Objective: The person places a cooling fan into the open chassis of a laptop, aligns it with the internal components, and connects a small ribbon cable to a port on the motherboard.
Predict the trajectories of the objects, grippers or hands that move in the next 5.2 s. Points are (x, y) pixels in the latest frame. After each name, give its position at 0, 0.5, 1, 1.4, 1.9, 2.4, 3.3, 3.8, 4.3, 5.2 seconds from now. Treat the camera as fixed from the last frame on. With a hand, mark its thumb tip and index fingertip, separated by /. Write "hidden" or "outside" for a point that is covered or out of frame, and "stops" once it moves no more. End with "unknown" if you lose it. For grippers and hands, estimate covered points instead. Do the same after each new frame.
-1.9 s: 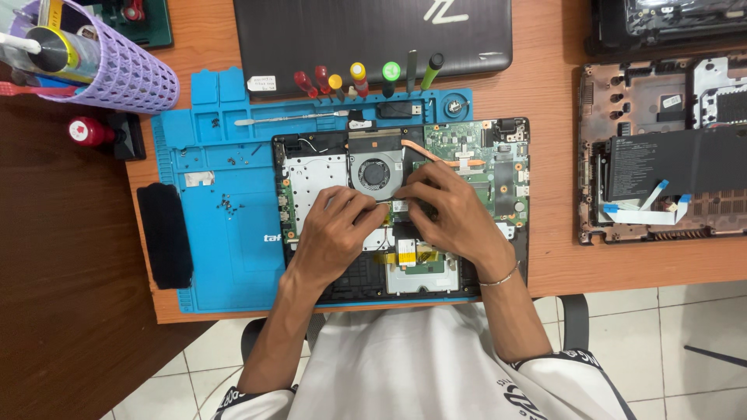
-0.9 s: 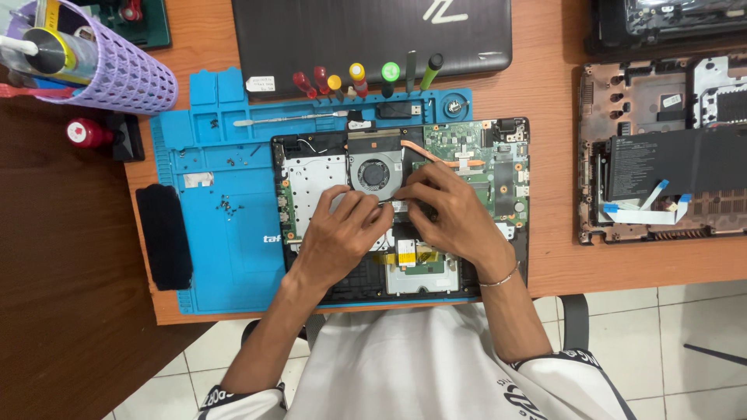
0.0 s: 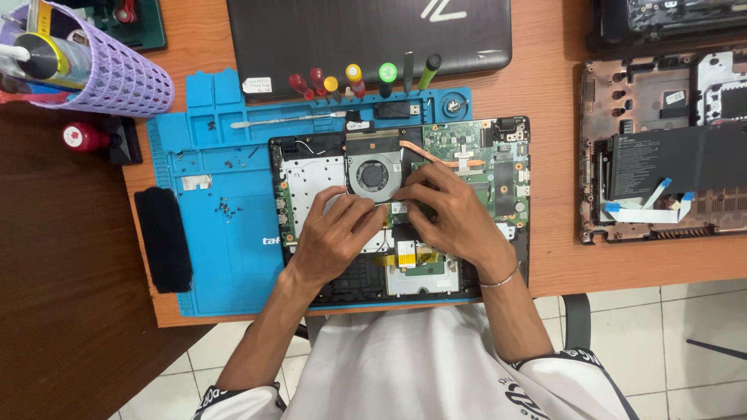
left hand: (376, 220)/(382, 208) (375, 215)/(383, 208) (375, 217)/(383, 210) (377, 215)/(384, 208) (373, 219)/(380, 207) (378, 220)/(383, 210) (380, 219)/(387, 210) (378, 221)/(385, 209) (338, 217)/(344, 202) (344, 217)/(350, 199)
right hand: (412, 210)/(398, 197) (412, 210)/(398, 198) (411, 210)/(399, 197) (412, 210)/(400, 198) (413, 210)/(399, 198) (411, 211)/(398, 197) (411, 208)/(399, 197) (411, 210)/(399, 198) (406, 217)/(396, 207) (399, 227)/(375, 215)

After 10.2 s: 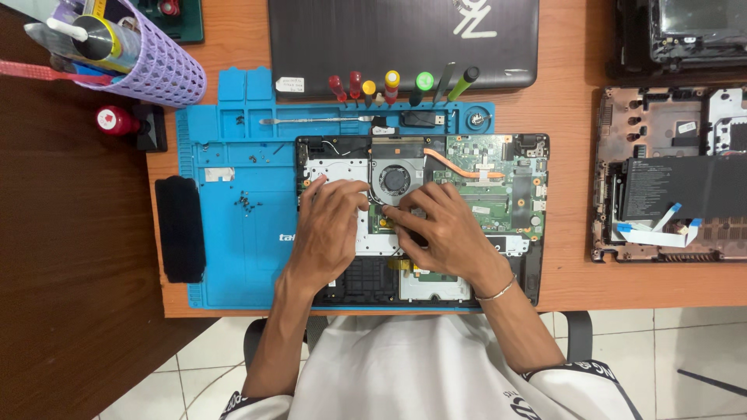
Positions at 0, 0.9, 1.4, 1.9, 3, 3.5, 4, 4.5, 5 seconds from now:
left hand: (353, 213)/(363, 203) (372, 201)/(369, 193) (368, 209)/(373, 197) (399, 235)/(406, 210) (389, 222)/(389, 186) (387, 214)/(384, 178) (363, 209)/(358, 179) (328, 213)/(312, 182) (334, 213)/(315, 182)
right hand: (402, 232)/(386, 210) (405, 230)/(392, 216) (431, 221)/(426, 209) (432, 223)/(423, 207) (441, 215)/(440, 202) (469, 197)/(478, 168) (480, 198)/(495, 170) (498, 201)/(533, 160) (427, 220)/(429, 186)

